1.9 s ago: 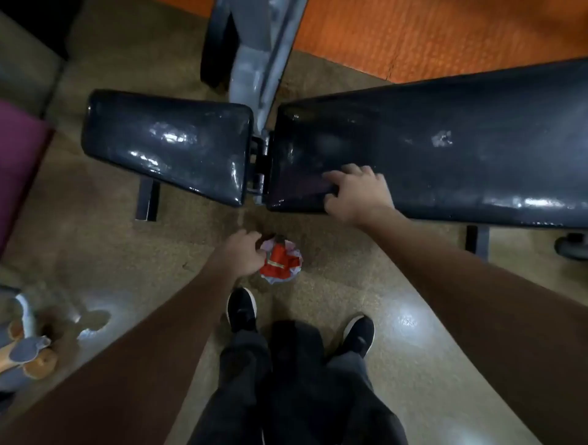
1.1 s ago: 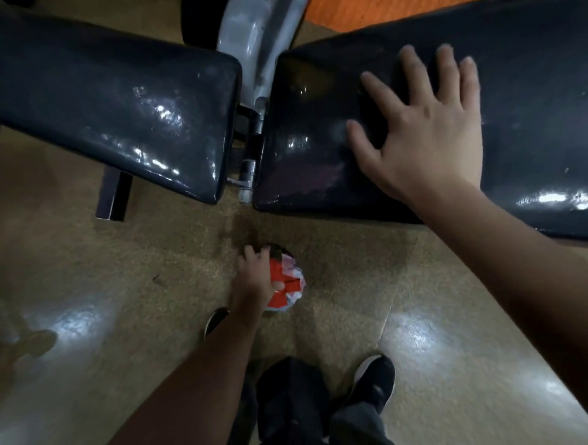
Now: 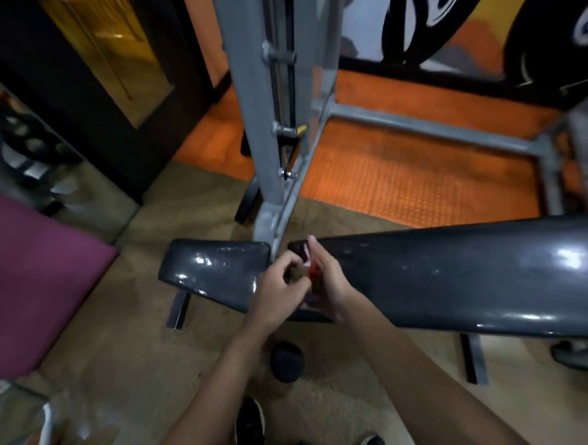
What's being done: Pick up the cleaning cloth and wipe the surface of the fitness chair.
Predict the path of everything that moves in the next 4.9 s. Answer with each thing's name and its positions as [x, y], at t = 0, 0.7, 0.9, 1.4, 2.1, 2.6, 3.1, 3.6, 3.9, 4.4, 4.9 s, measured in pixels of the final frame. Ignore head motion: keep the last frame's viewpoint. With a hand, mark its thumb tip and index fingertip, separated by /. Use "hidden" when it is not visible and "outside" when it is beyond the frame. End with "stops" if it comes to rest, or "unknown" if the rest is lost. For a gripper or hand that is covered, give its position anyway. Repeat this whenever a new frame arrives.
red, white and navy round cleaning cloth: [310, 269] [390, 244] [494, 250] outside [524, 234] [519, 234] [530, 230] [551, 226] outside outside outside
left hand: [308, 278]/[310, 273] [332, 232]/[331, 226] [398, 249]/[390, 241] [507, 256]/[475, 235] [464, 252]/[444, 235] [447, 247]/[438, 233] [448, 248]/[434, 236] [446, 248]/[434, 235] [447, 248]/[434, 235] [447, 247]/[434, 235] [471, 243]/[455, 230]
right hand: [308, 243]/[298, 272] [399, 225]/[383, 231] [505, 232]/[490, 230] outside [516, 240]/[509, 237] [514, 241]/[508, 236] [517, 238]/[516, 235] [535, 233]/[533, 234] outside outside outside

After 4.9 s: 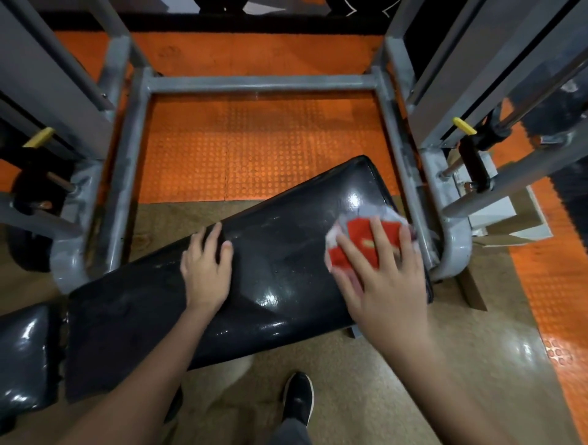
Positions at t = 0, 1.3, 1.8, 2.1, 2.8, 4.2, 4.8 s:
red, white and navy round cleaning cloth: [369, 246] [389, 220] [312, 192] [340, 166] [364, 155] [376, 271] [351, 242]
left hand: [225, 243]/[218, 227] [260, 210]/[255, 204] [259, 211]/[256, 207] [256, 213]/[254, 207] [250, 215]/[252, 207] stops
right hand: [343, 268]/[347, 236] [363, 240]/[379, 203] [303, 212]/[298, 203] [313, 181]/[319, 180] [367, 163]/[361, 152] [369, 312]/[348, 278] [338, 278]/[322, 254]

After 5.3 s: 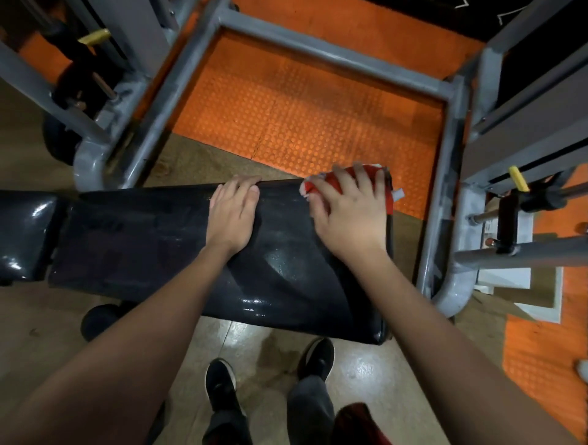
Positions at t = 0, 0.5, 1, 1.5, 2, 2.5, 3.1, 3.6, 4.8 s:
red, white and navy round cleaning cloth: [351, 189] [354, 184] [351, 241] [327, 305] [316, 198] [356, 234] [299, 240] [294, 237] [291, 191]
left hand: [249, 188]/[257, 181] [249, 187]/[258, 179] [249, 187]/[258, 180] [249, 187]/[258, 178] [249, 189]/[257, 182] [248, 190]/[252, 177] [315, 211]/[311, 190] [319, 230]/[301, 199] [316, 176]/[311, 187]
right hand: [317, 195]/[318, 182] [330, 197]/[325, 180] [341, 268]/[325, 246] [321, 358]/[293, 317] [292, 207]/[290, 193] [340, 249]/[335, 224] [361, 209]/[369, 183] [349, 213]/[361, 183] [327, 211]/[341, 181]

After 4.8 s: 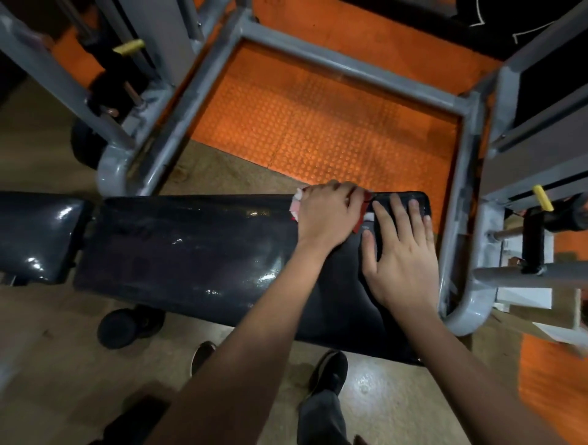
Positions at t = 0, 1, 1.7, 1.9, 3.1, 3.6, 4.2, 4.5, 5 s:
red, white and navy round cleaning cloth: [330, 207] [291, 215] [159, 230] [164, 231] [235, 237] [253, 240] [282, 219] [296, 230] [218, 242]
left hand: [358, 194]/[349, 204] [309, 201]/[308, 196] [171, 221]/[168, 214] [179, 210]/[175, 208] [253, 227]/[252, 220] [270, 236]/[272, 217] [303, 211]/[305, 200] [321, 228]/[320, 205] [233, 238]/[234, 226]
right hand: [372, 229]/[385, 201] [372, 230]/[378, 201] [344, 231]/[350, 203] [343, 228]/[347, 200] stops

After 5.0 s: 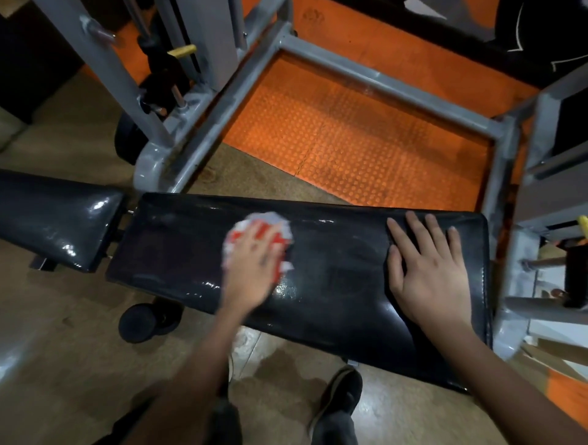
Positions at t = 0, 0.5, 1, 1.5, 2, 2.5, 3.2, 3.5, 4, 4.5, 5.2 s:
red, white and navy round cleaning cloth: [258, 246] [291, 251] [228, 250] [288, 262] [237, 264] [279, 272] [162, 255] [316, 288] [170, 265] [326, 277] [269, 231]
left hand: [275, 244]/[274, 231] [308, 252]/[311, 238] [244, 252]/[245, 240] [313, 264]/[309, 244] [249, 269]/[253, 254] [296, 275]/[297, 255] [177, 242]/[171, 233] [346, 303]/[348, 270] [182, 261]/[181, 254] [355, 296]/[359, 263] [286, 241]/[287, 223]
right hand: [397, 246]/[398, 218] [396, 247]/[398, 219] [391, 250]/[394, 222] [381, 259]/[395, 224] [376, 263]/[393, 230] [372, 265]/[387, 229] [373, 262]/[387, 228] [372, 265]/[386, 229] [372, 263]/[385, 228] stops

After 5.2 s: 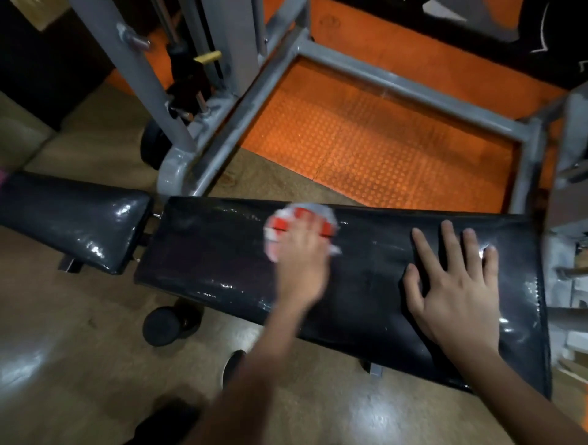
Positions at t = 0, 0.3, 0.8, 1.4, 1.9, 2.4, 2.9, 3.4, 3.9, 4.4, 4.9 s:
red, white and navy round cleaning cloth: [301, 235] [340, 249] [259, 219] [307, 228] [302, 223] [272, 222] [187, 212] [229, 214] [263, 213] [194, 207] [303, 205]
left hand: [320, 246]/[319, 227] [348, 261]/[357, 244] [272, 225]/[274, 215] [317, 233]/[320, 214] [312, 228]/[316, 209] [280, 211]/[283, 200] [197, 200]/[197, 198] [238, 212]/[244, 204] [275, 208]/[280, 199] [203, 214]/[200, 203] [317, 198]/[317, 210]
right hand: [417, 265]/[426, 230] [415, 267]/[425, 232] [413, 264]/[423, 229] [334, 238]/[342, 218] [327, 233]/[342, 211] [326, 232]/[341, 209] [310, 229]/[333, 208] [304, 226]/[322, 205] [304, 225]/[320, 201] [308, 226]/[322, 204] [308, 226]/[331, 203]

